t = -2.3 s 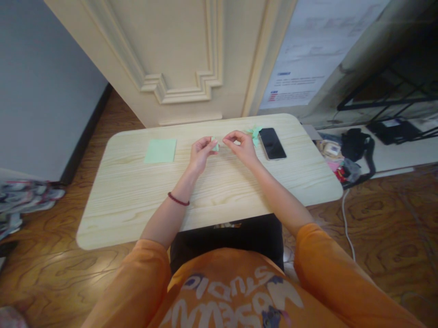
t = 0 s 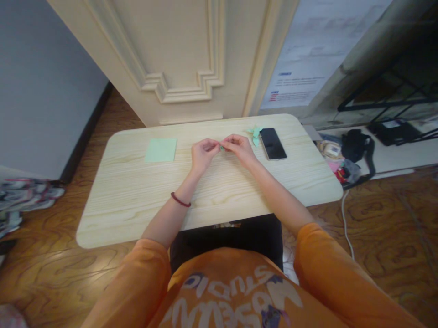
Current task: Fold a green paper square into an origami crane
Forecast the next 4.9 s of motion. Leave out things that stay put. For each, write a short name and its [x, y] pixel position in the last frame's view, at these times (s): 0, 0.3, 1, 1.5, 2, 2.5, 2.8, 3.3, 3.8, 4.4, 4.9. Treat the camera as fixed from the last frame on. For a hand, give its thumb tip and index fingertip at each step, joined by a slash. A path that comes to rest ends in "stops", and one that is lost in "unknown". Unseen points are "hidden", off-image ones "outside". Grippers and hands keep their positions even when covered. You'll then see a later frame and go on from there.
left hand: [223, 145]/[219, 146] [223, 145]/[219, 146] [222, 144]/[218, 145] [219, 142]/[211, 144] [222, 144]/[213, 142] [219, 142]/[213, 140] stops
right hand: [220, 143]/[224, 145] [220, 142]/[225, 145] [222, 140]/[225, 144] [222, 139]/[228, 141] [221, 142]/[224, 141] [224, 141]/[229, 139] [226, 140]/[231, 138] [226, 139]/[233, 137] [225, 139]/[231, 138] stops

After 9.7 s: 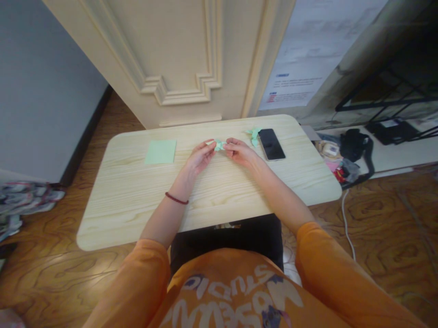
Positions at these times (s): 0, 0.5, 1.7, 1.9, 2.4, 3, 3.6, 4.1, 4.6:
green origami crane: [220, 146] [220, 145] [220, 151] [218, 147] [245, 132] [245, 137] [241, 135] [247, 136] [247, 136]
left hand: [216, 143]/[213, 140] [216, 144]/[215, 140] [214, 146]/[216, 143] [211, 141]/[213, 139] [215, 147]/[215, 142] [213, 148]/[215, 144] [207, 147]/[209, 141] [178, 149]/[167, 139] [170, 147]/[169, 148]
right hand: [221, 147]/[228, 144] [222, 147]/[226, 142] [222, 147]/[223, 145] [222, 145]/[226, 144] [252, 127]/[250, 129] [250, 134]/[249, 135] [237, 136]/[235, 133] [203, 151]/[200, 148] [186, 156]/[182, 148]

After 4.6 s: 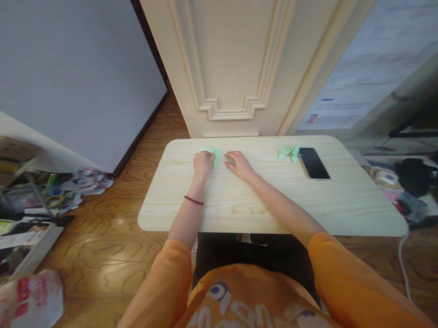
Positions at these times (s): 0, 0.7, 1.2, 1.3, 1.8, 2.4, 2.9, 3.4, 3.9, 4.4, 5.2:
green paper square: [210, 157] [237, 142] [256, 152] [255, 153] [255, 153] [263, 153] [264, 153] [264, 156] [265, 157] [265, 158] [265, 163]
left hand: [214, 154]/[212, 156] [222, 138]/[224, 144] [248, 151]/[244, 152] [248, 153]/[243, 153] [249, 157]/[243, 147] [252, 153]/[251, 151] [257, 155]/[250, 154] stops
right hand: [225, 163]/[223, 157] [238, 149]/[235, 147] [261, 154]/[260, 147] [264, 153]/[263, 141] [258, 162]/[255, 158] [262, 153]/[262, 151] [261, 155]/[262, 147] [258, 157]/[257, 155] [258, 159]/[258, 158] stops

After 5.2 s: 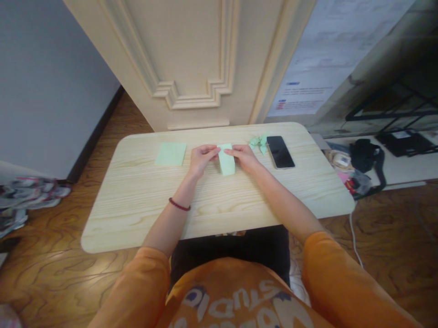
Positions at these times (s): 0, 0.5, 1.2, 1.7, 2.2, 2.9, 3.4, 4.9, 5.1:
left hand: [223, 148]/[218, 149] [222, 149]/[217, 148] [222, 149]/[217, 149] [222, 150]/[218, 149] [214, 142]/[209, 143] [214, 144]/[215, 141] [218, 148]/[216, 140] [220, 153]/[218, 146] [220, 152]/[214, 136]

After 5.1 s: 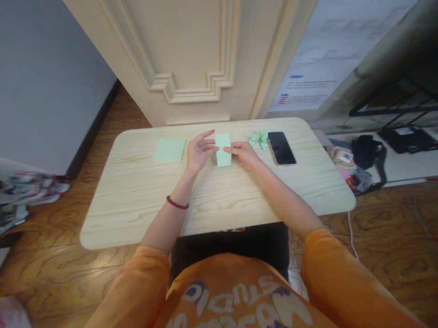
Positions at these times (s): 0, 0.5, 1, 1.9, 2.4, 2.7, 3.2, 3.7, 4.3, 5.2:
green paper square: [223, 149] [223, 150] [225, 154] [227, 156] [227, 156] [227, 156] [223, 151] [221, 147] [214, 141] [246, 140]
left hand: [220, 148]/[214, 131] [219, 149]/[209, 128] [222, 152]/[214, 136] [226, 155]/[216, 149] [226, 155]/[217, 150] [226, 154]/[216, 149] [221, 148]/[209, 145] [218, 145]/[206, 143] [210, 142]/[199, 141] [242, 140]/[231, 134]
right hand: [223, 149]/[225, 151] [223, 148]/[225, 150] [226, 144]/[227, 145] [226, 145]/[226, 146] [225, 145]/[228, 147] [225, 145]/[227, 147] [224, 143]/[230, 153] [223, 141]/[233, 153] [230, 138]/[236, 151] [286, 145]/[286, 137]

